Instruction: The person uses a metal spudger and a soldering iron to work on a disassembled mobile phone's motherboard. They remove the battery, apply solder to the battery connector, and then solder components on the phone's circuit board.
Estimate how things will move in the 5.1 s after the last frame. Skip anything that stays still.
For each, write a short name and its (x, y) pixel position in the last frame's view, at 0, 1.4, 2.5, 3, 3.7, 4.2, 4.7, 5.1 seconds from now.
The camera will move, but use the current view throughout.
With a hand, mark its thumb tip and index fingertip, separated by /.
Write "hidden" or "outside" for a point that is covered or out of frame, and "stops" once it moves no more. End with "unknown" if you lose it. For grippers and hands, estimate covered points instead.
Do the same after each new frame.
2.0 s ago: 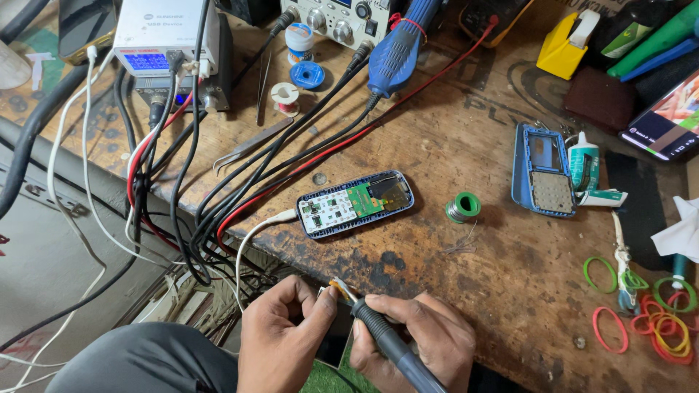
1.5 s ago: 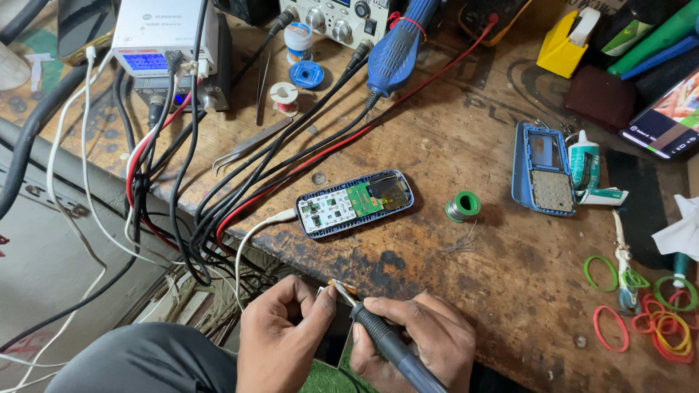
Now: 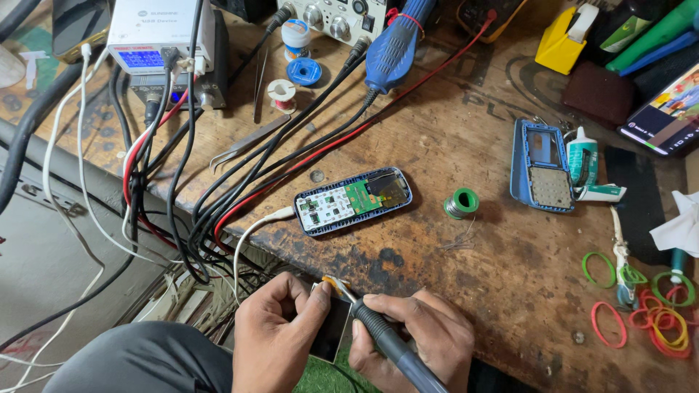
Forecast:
grey soldering iron: (393, 345) (396, 344) (399, 345) (420, 361) (400, 381) (440, 379) (445, 371) (434, 365)
small LCD screen with white back and orange flex connector: (328, 325) (325, 322) (322, 319) (316, 316) (275, 290) (305, 303) (342, 329) (348, 325)
left hand: (325, 287)/(306, 317) (318, 284)/(303, 314) (314, 283)/(300, 311) (309, 279)/(293, 309) (294, 284)/(267, 273) (315, 316)/(299, 299) (352, 346)/(348, 322) (348, 327)/(351, 319)
right hand: (363, 314)/(376, 294) (361, 316)/(379, 296) (358, 317)/(384, 299) (390, 313)/(426, 307) (369, 334)/(390, 325) (409, 347)/(429, 323) (417, 339)/(433, 312) (401, 332)/(413, 313)

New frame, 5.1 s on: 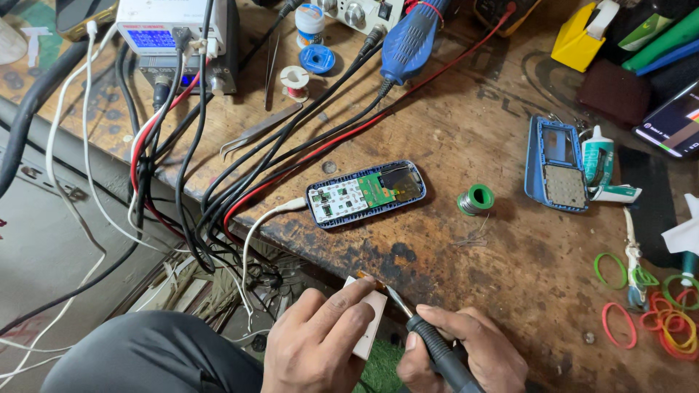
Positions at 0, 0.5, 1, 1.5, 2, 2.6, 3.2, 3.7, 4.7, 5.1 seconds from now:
grey soldering iron: (447, 362) (444, 361) (439, 359) (438, 358) (438, 359) (436, 359) (442, 361) (441, 360) (446, 364) (492, 351)
small LCD screen with white back and orange flex connector: (360, 319) (364, 321) (362, 321) (363, 320) (366, 322) (370, 326) (370, 327) (371, 327) (370, 331) (358, 320)
left hand: (360, 321)/(364, 313) (365, 326)/(367, 312) (368, 323)/(368, 310) (373, 331)/(372, 314) (371, 336)/(374, 318) (378, 339)/(377, 325) (381, 339)/(379, 326) (379, 340)/(378, 324) (376, 337)/(377, 324) (354, 341)/(369, 322)
right hand: (413, 328)/(425, 309) (407, 326)/(425, 305) (393, 333)/(422, 306) (402, 328)/(422, 304) (401, 329)/(421, 304) (398, 329)/(419, 302) (408, 329)/(422, 304) (408, 325)/(424, 300) (410, 339)/(428, 308) (441, 330)/(457, 299)

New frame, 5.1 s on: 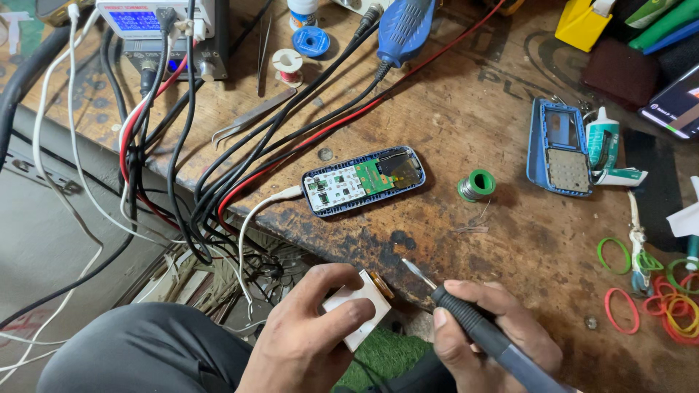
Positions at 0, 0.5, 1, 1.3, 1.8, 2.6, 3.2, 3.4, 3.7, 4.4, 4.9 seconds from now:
grey soldering iron: (491, 338) (504, 297) (492, 298) (493, 299) (494, 302) (494, 305) stops
left hand: (352, 330)/(367, 311) (345, 331)/(363, 308) (356, 331)/(368, 309) (355, 332)/(367, 308) (354, 329)/(366, 305) (354, 328)/(364, 306) (356, 323)/(363, 302) (356, 322)/(363, 300) (354, 320)/(361, 299) (353, 316)/(357, 295) (350, 316)/(355, 294)
right hand: (440, 318)/(456, 286) (426, 288)/(434, 270) (417, 289)/(424, 267) (416, 290)/(424, 267) (417, 294)/(424, 269) (416, 298)/(424, 272) stops

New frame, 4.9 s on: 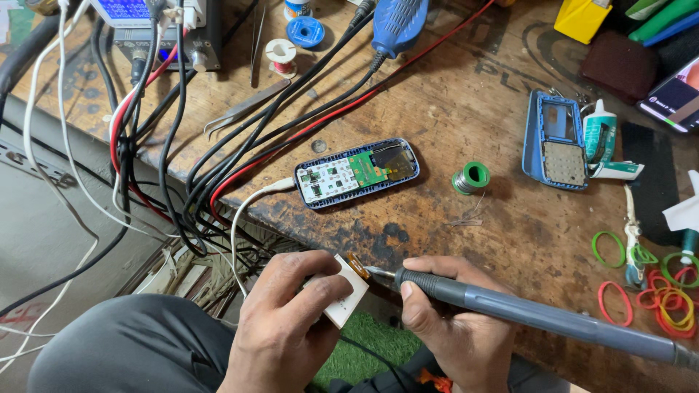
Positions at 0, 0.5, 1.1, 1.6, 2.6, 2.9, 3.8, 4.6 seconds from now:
grey soldering iron: (483, 300) (483, 301) (484, 302) (484, 303) (487, 358) (448, 373) outside outside
small LCD screen with white back and orange flex connector: (336, 290) (335, 289) (332, 286) (326, 281) (314, 287) (309, 282) (358, 292) (506, 284)
left hand: (340, 308)/(344, 285) (336, 307)/(343, 284) (330, 310)/(338, 281) (328, 306)/(331, 276) (326, 285)/(313, 274) (316, 282)/(304, 269) (383, 314)/(350, 295) (372, 209)/(352, 136)
right hand: (405, 290)/(414, 267) (406, 289)/(415, 267) (407, 290)/(415, 267) (407, 291)/(416, 267) (471, 329)/(502, 319) (418, 365)/(433, 336) (421, 364)/(455, 359) outside/(639, 383)

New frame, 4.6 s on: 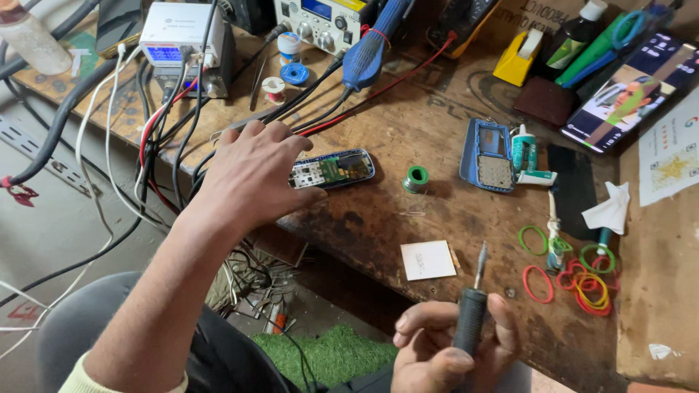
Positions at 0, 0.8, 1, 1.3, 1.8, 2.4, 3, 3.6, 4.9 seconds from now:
grey soldering iron: (466, 338) (373, 287) (373, 279) (426, 289) (397, 302) (394, 294) (404, 300) (396, 301) (375, 271)
opened blue phone with exposed circuit board: (328, 170) (323, 180) (323, 177) (321, 201) (321, 208) (321, 208) (311, 207) (312, 209) (325, 223)
left hand: (320, 200)/(305, 144) (318, 207)/(302, 161) (314, 206)/(303, 160) (306, 228)/(308, 175) (304, 236)/(314, 179) (305, 235)/(313, 180) (269, 235)/(281, 181) (268, 235)/(281, 180) (279, 244)/(294, 190)
right hand: (471, 366)/(495, 308) (348, 270)/(384, 244) (354, 279)/(379, 252) (408, 279)/(422, 256) (376, 284)/(391, 273) (371, 278)/(384, 259) (381, 284)/(393, 264) (373, 292)/(388, 264) (346, 256)/(360, 229)

